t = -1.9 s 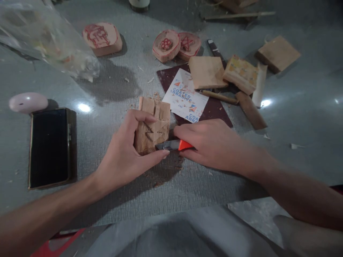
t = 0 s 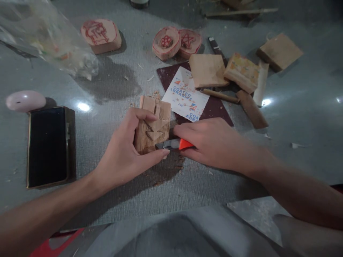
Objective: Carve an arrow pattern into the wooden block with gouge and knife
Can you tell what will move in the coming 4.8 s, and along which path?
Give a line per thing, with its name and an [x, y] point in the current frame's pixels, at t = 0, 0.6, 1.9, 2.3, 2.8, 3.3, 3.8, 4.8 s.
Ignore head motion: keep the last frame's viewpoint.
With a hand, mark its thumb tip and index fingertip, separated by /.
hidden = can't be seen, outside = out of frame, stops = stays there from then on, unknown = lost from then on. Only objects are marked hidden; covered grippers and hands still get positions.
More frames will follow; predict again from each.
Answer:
left hand: [162, 147]/[153, 122] [162, 147]/[153, 122] [162, 148]/[161, 126] stops

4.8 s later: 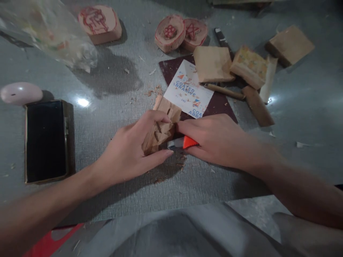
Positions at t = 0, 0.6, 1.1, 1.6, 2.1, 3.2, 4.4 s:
wooden block with carved arrow pattern: [161, 126] [157, 125] [157, 125] [155, 123] [156, 124] [156, 126] [148, 118]
left hand: [164, 147]/[165, 122] [161, 143]/[161, 122] [161, 144]/[160, 124] [163, 145]/[157, 118] [164, 147]/[156, 121] [166, 149]/[171, 129] [166, 143]/[160, 123]
right hand: [184, 139]/[184, 140] [182, 141]/[183, 140] [184, 141]/[185, 140] [182, 140]/[184, 140] [185, 139]/[184, 139] [183, 141]/[182, 139] [186, 139]/[179, 135]

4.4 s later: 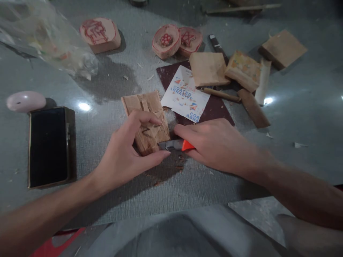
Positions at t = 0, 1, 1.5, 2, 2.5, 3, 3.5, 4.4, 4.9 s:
left hand: [164, 146]/[158, 127] [163, 147]/[155, 129] [162, 145]/[156, 134] [164, 147]/[154, 134] [159, 141]/[153, 132] [163, 147]/[158, 129] [164, 151]/[161, 123] [165, 151]/[160, 122] [166, 148]/[162, 123]
right hand: [184, 142]/[177, 138] [186, 145]/[183, 143] [186, 143]/[182, 141] [182, 139]/[182, 139] [180, 142]/[178, 138] [179, 144]/[179, 142] stops

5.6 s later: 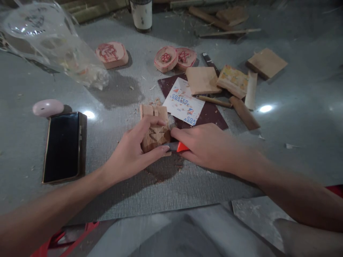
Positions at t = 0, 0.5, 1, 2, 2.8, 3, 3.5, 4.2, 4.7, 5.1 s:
left hand: [166, 144]/[163, 128] [165, 144]/[163, 128] [165, 144]/[164, 128] [166, 146]/[165, 130] [164, 146]/[164, 131] [164, 146]/[165, 131] [165, 146]/[166, 130] [162, 145]/[158, 120] [164, 147]/[155, 130] [164, 147]/[154, 131]

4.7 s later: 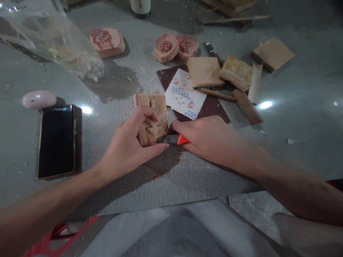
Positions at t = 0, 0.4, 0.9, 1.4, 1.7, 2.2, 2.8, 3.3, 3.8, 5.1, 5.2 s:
left hand: [163, 141]/[154, 123] [163, 141]/[153, 125] [164, 142]/[152, 127] [163, 143]/[151, 128] [163, 145]/[152, 130] [163, 144]/[152, 129] [163, 142]/[152, 126] [164, 144]/[153, 125] [164, 141]/[152, 117] [159, 134]/[148, 119] [160, 136]/[150, 117]
right hand: [178, 138]/[179, 134] [180, 139]/[177, 133] [181, 139]/[177, 132] [182, 139]/[178, 136] [185, 138]/[183, 141] [186, 137]/[184, 140] [187, 138]/[184, 139] [185, 141]/[185, 142] [178, 141]/[177, 136] [173, 140]/[179, 140] [173, 140]/[179, 140]

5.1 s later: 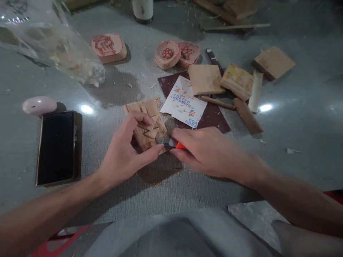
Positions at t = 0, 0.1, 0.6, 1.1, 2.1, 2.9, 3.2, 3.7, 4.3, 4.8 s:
wooden block with carved arrow pattern: [147, 126] [147, 126] [144, 120] [148, 122] [147, 150] [134, 136] [131, 132] [127, 127] stops
orange utility knife: [181, 146] [182, 146] [182, 145] [182, 145] [187, 156] [191, 149] [185, 148] [180, 142] stops
left hand: [159, 143]/[149, 128] [161, 145]/[150, 126] [159, 141]/[149, 118] [163, 143]/[152, 117] [165, 173]/[183, 131] [159, 153]/[158, 125] [157, 140]/[154, 124] [151, 132]/[144, 116] [149, 129]/[144, 117] [150, 131]/[148, 122]
right hand: [173, 148]/[179, 148] [173, 148]/[179, 148] [173, 147]/[176, 143] [171, 147]/[176, 143] [182, 149]/[176, 153] [179, 148]/[172, 140] [170, 151]/[173, 144] [169, 144]/[171, 142] [170, 144]/[173, 140] [168, 147]/[174, 143]

